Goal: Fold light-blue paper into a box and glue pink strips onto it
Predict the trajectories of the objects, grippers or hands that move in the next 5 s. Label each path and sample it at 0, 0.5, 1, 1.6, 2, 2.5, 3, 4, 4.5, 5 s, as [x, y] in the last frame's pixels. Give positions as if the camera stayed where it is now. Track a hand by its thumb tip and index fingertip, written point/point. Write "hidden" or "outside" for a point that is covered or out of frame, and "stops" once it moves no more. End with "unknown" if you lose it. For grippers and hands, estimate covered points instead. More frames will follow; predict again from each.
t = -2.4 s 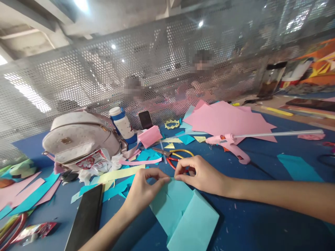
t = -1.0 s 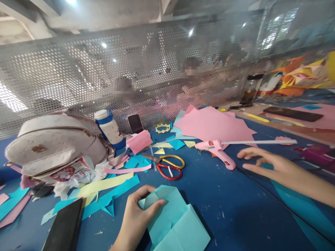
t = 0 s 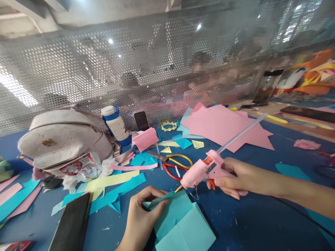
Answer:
light-blue folded paper box: [181, 223] [182, 221] [182, 219] [181, 219] [181, 219] [181, 218] [181, 218] [176, 215] [175, 214] [172, 215]
pink hot glue gun: [209, 171] [206, 173] [211, 181] [212, 183] [212, 183] [212, 182] [212, 183] [213, 179] [212, 174] [215, 144]
long translucent glue stick: [242, 133] [241, 138] [273, 165] [272, 167] [272, 169] [272, 170] [272, 170] [271, 165] [269, 154] [277, 136]
left hand: [168, 197]/[166, 203] [168, 198]/[166, 204] [169, 197]/[167, 203] [169, 197]/[167, 203] [169, 198]/[166, 204] [169, 198]/[165, 205] [166, 196]/[165, 202] [164, 194]/[165, 199] [164, 192]/[163, 197] [165, 188]/[159, 195]
right hand: [211, 181]/[211, 188] [204, 182]/[207, 190] [214, 191]/[210, 185] [212, 190]/[211, 194] [212, 192]/[214, 197] [212, 192]/[209, 196] [216, 197]/[213, 195] [217, 189]/[227, 196] [216, 184]/[219, 187] [211, 150]/[206, 150]

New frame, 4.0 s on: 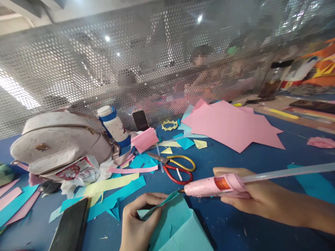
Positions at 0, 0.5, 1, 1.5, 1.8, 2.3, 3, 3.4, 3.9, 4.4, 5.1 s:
light-blue folded paper box: [178, 227] [176, 225] [173, 226] [173, 236] [173, 237] [173, 238] [174, 237] [174, 238] [178, 238] [180, 237] [156, 232]
pink hot glue gun: [218, 186] [217, 182] [218, 145] [215, 150] [212, 150] stops
long translucent glue stick: [289, 172] [286, 159] [293, 136] [264, 139] [264, 140] [259, 138] [254, 138] stops
left hand: [164, 202]/[165, 208] [164, 200]/[164, 206] [165, 196]/[159, 202] [167, 200]/[158, 205] [167, 201]/[159, 206] [167, 201]/[159, 206] [167, 201]/[160, 206] [167, 202]/[160, 204] [169, 207]/[167, 214] [171, 212]/[170, 219] [168, 208]/[165, 195]
right hand: [223, 197]/[235, 205] [222, 193]/[226, 195] [216, 152]/[210, 151] [216, 159]/[214, 157] [237, 153]/[227, 145] [237, 145]/[231, 144] [242, 147]/[237, 155] [201, 194]/[191, 185] [187, 206]/[186, 204] [188, 212]/[186, 211] [192, 189]/[191, 193]

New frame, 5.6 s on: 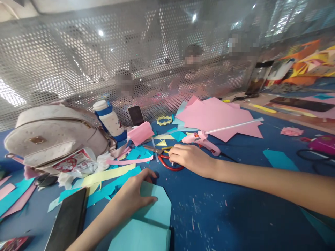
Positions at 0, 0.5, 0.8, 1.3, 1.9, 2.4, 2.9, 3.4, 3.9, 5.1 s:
light-blue folded paper box: [146, 222] [146, 226] [147, 225] [147, 224] [147, 224] [147, 224] [147, 224] [147, 224] [146, 223] [157, 204]
small pale-blue paper scrap: [169, 175] [164, 190] hidden hidden hidden hidden hidden hidden hidden hidden
left hand: [153, 197]/[156, 178] [151, 203]/[164, 206] [155, 199]/[156, 204] [154, 197]/[154, 204] [146, 199]/[157, 206] [147, 199]/[155, 208] [144, 200]/[157, 207] [149, 199]/[158, 207] [144, 200]/[162, 204] [146, 185]/[144, 190]
right hand: [174, 159]/[173, 163] [167, 190]/[165, 192] [166, 189]/[167, 193] [173, 191]/[171, 197] [175, 197]/[175, 204] [171, 188]/[171, 195] [172, 199]/[171, 205] [169, 192]/[171, 197] [174, 202]/[178, 210] [165, 187]/[167, 185]

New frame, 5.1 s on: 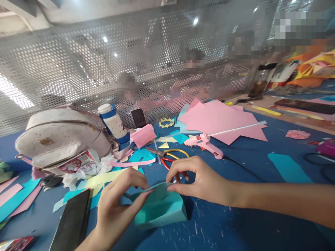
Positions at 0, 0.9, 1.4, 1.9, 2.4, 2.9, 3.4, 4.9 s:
light-blue folded paper box: [160, 206] [164, 222] [158, 205] [155, 197] stops
pink hot glue gun: [204, 143] [204, 143] [204, 143] [204, 144] [211, 144] [210, 150] [209, 151] [213, 150]
long translucent glue stick: [237, 129] [237, 129] [237, 129] [236, 129] [272, 142] [289, 141] [281, 136] [297, 150]
left hand: [148, 187]/[147, 191] [159, 195]/[158, 204] [147, 175]/[150, 168] [239, 206]/[236, 190] [238, 164]/[230, 162] [245, 168]/[228, 163] [244, 168]/[229, 166] [249, 169]/[238, 164]
right hand: [167, 189]/[169, 187] [165, 197]/[170, 194] [225, 143]/[224, 156] [212, 152]/[211, 145] [215, 162]/[213, 158] [245, 141]/[244, 141] [241, 142]/[239, 144] [218, 162]/[217, 161]

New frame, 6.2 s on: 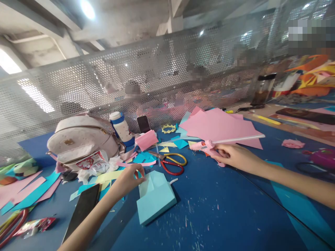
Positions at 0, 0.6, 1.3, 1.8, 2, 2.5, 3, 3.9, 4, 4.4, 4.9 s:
light-blue folded paper box: [155, 197] [157, 198] [178, 205] [178, 205] [175, 200] [175, 199] [174, 198] [174, 195] [172, 195] [174, 197] [176, 198]
left hand: [144, 178]/[143, 176] [143, 183]/[142, 178] [168, 172]/[163, 167] [164, 182]/[162, 174] [163, 181]/[163, 174] [164, 183]/[166, 176] [164, 185]/[165, 175] [165, 184]/[169, 174] [164, 182]/[168, 174] [166, 185]/[170, 175] [168, 188]/[173, 179]

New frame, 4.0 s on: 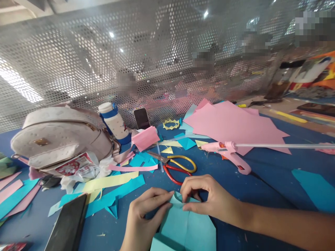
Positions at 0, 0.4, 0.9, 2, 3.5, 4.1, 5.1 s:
light-blue folded paper box: [184, 227] [188, 230] [190, 232] [189, 234] [192, 234] [194, 234] [196, 235]
left hand: [171, 203]/[177, 192] [173, 207]/[181, 195] [176, 211]/[184, 201] [174, 212]/[180, 206] [176, 208]/[184, 205] [176, 210]/[176, 211] [180, 213]/[182, 220]
right hand: [180, 209]/[183, 205] [181, 207]/[185, 206] [182, 206]/[186, 207] [182, 209]/[185, 211] [180, 211]/[185, 212] [182, 212]/[184, 213] [182, 214]/[181, 209]

